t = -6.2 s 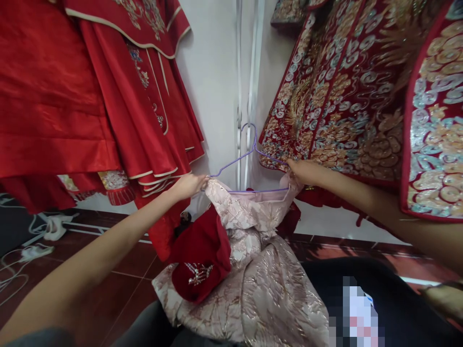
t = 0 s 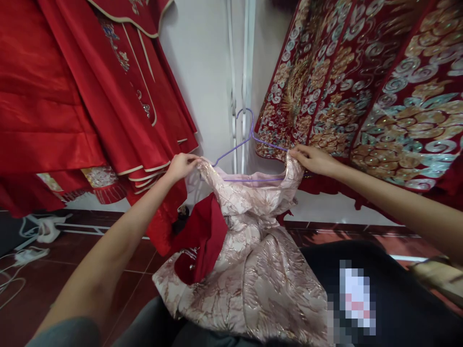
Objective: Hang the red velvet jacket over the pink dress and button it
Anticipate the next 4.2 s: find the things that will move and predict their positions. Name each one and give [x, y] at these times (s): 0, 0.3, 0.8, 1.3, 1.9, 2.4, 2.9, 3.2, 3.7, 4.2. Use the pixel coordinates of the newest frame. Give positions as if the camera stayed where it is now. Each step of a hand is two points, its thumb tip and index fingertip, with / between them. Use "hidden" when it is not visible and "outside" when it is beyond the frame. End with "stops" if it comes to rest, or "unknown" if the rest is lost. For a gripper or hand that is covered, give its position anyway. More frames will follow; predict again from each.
red velvet jacket: [201, 238] [201, 238] [204, 232] [202, 239] [193, 197] [231, 162] [236, 166] [248, 167] [253, 171] [254, 170]
left hand: [202, 161]/[203, 161] [220, 164]/[217, 163] [230, 256]/[221, 225] [211, 225]/[212, 229] [205, 155]/[201, 158] [228, 143]/[223, 144] [217, 145]/[215, 147] [209, 161]/[204, 154] [202, 159]/[197, 156] [209, 172]/[202, 171]
right hand: [289, 154]/[293, 161] [287, 154]/[287, 158] [282, 163]/[282, 152] [276, 147]/[275, 155] [275, 145]/[277, 156] [274, 160]/[271, 163] [254, 174]/[254, 174] [275, 144]/[275, 126] [312, 159]/[319, 157] [303, 185]/[295, 179]

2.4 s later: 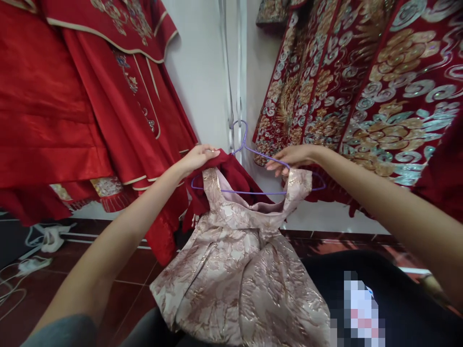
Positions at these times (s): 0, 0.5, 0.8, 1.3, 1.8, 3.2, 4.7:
red velvet jacket: [228, 172] [229, 174] [240, 176] [241, 181] [241, 183] [243, 208] [245, 208]
left hand: [224, 154]/[221, 155] [214, 156]/[214, 158] [208, 171]/[203, 164] [201, 169]/[197, 166] [207, 181]/[201, 180] [240, 200]/[239, 196] [249, 196]/[250, 197]
right hand: [268, 169]/[267, 172] [252, 183]/[251, 183] [270, 154]/[269, 138] [305, 168]/[311, 166] [297, 193]/[289, 187] [248, 196]/[246, 192] [254, 194]/[254, 187]

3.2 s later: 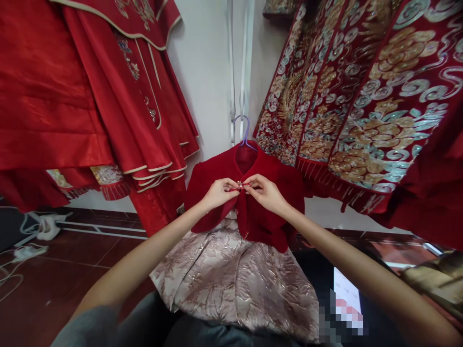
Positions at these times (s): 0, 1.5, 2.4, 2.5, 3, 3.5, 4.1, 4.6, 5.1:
red velvet jacket: [245, 193] [246, 193] [244, 189] [246, 189] [243, 185] [239, 180] [233, 182] [239, 176] [242, 183]
left hand: [239, 192]/[238, 188] [247, 188]/[248, 189] [235, 194]/[241, 195] [238, 191]/[241, 189] [217, 199]/[215, 196] [222, 196]/[224, 193] [219, 197]/[221, 193] [222, 188]/[223, 184] [218, 198]/[215, 195]
right hand: [246, 188]/[245, 184] [252, 186]/[252, 180] [275, 206]/[273, 202] [266, 211]/[265, 205] [229, 198]/[231, 193] [227, 194]/[229, 194] [225, 197]/[227, 196] [228, 185]/[226, 187] [229, 191]/[228, 190]

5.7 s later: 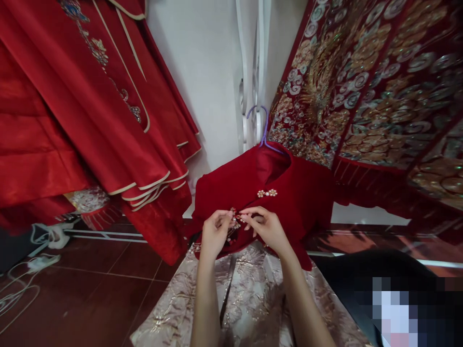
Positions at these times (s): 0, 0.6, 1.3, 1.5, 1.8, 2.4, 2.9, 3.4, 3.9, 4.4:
left hand: [234, 213]/[233, 215] [238, 217]/[238, 212] [240, 221]/[240, 216] [239, 220]/[240, 217] [230, 232]/[229, 231] [232, 253]/[233, 247] [237, 251]/[244, 249] [240, 253]/[242, 249] [239, 250]/[241, 246] [234, 246]/[234, 239]
right hand: [244, 216]/[241, 213] [244, 218]/[241, 214] [244, 217]/[241, 213] [244, 216]/[241, 213] [265, 221]/[261, 220] [269, 238]/[272, 236] [255, 242]/[259, 239] [245, 248]/[248, 247] [246, 246]/[245, 242] [251, 245]/[250, 241]

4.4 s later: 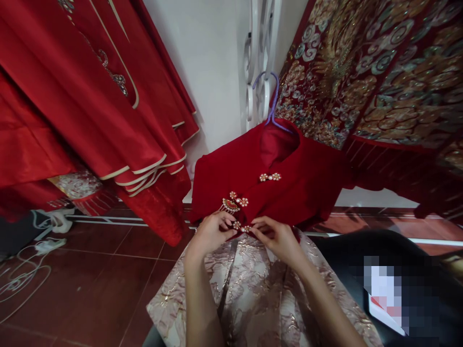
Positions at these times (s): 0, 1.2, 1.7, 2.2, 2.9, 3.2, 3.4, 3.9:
left hand: [235, 230]/[236, 223] [247, 238]/[242, 232] [244, 235]/[243, 230] [250, 234]/[243, 229] [237, 195]/[240, 197] [239, 196]/[240, 196] [240, 196]/[241, 197] [271, 182]/[271, 176]
right hand: [253, 229]/[251, 225] [251, 235]/[252, 229] [248, 231]/[251, 228] [250, 232]/[252, 229] [256, 234]/[257, 232] [255, 234]/[256, 232] [254, 235]/[256, 232] [281, 240]/[279, 237]

